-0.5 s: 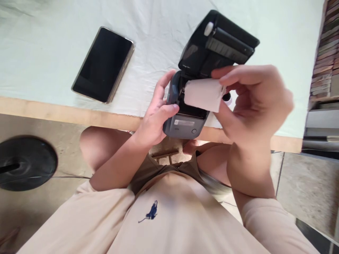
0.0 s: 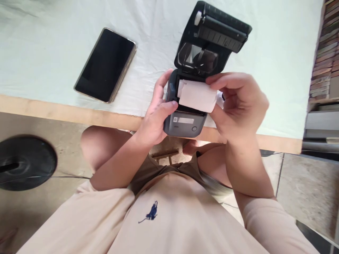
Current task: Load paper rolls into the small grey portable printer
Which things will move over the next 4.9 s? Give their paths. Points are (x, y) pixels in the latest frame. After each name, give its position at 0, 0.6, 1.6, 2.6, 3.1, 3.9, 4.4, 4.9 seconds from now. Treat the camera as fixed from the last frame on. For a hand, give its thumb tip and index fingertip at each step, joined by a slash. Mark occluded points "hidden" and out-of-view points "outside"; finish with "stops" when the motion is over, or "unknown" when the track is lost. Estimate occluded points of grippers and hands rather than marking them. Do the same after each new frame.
small grey portable printer: (190, 95) (190, 95) (189, 100) (190, 101) (185, 101) (189, 92) (195, 99) (195, 95)
white paper roll: (198, 96) (200, 97) (188, 119) (186, 123) (181, 123) (189, 99) (192, 108) (312, 85)
left hand: (172, 95)/(172, 72) (178, 100)/(173, 71) (187, 118)/(167, 70) (167, 87)/(170, 71) (165, 87)/(170, 65) (158, 81)/(173, 76) (166, 92)/(184, 78) (161, 85)/(180, 78)
right hand: (199, 101)/(202, 92) (208, 100)/(210, 99) (241, 89)/(235, 51) unknown

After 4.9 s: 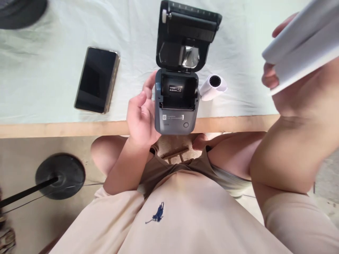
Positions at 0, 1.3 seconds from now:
white paper roll: (302, 42) (188, 80)
left hand: (142, 86)/(160, 74) (156, 91)/(158, 74)
right hand: (219, 75)/(212, 34) (188, 99)/(173, 74)

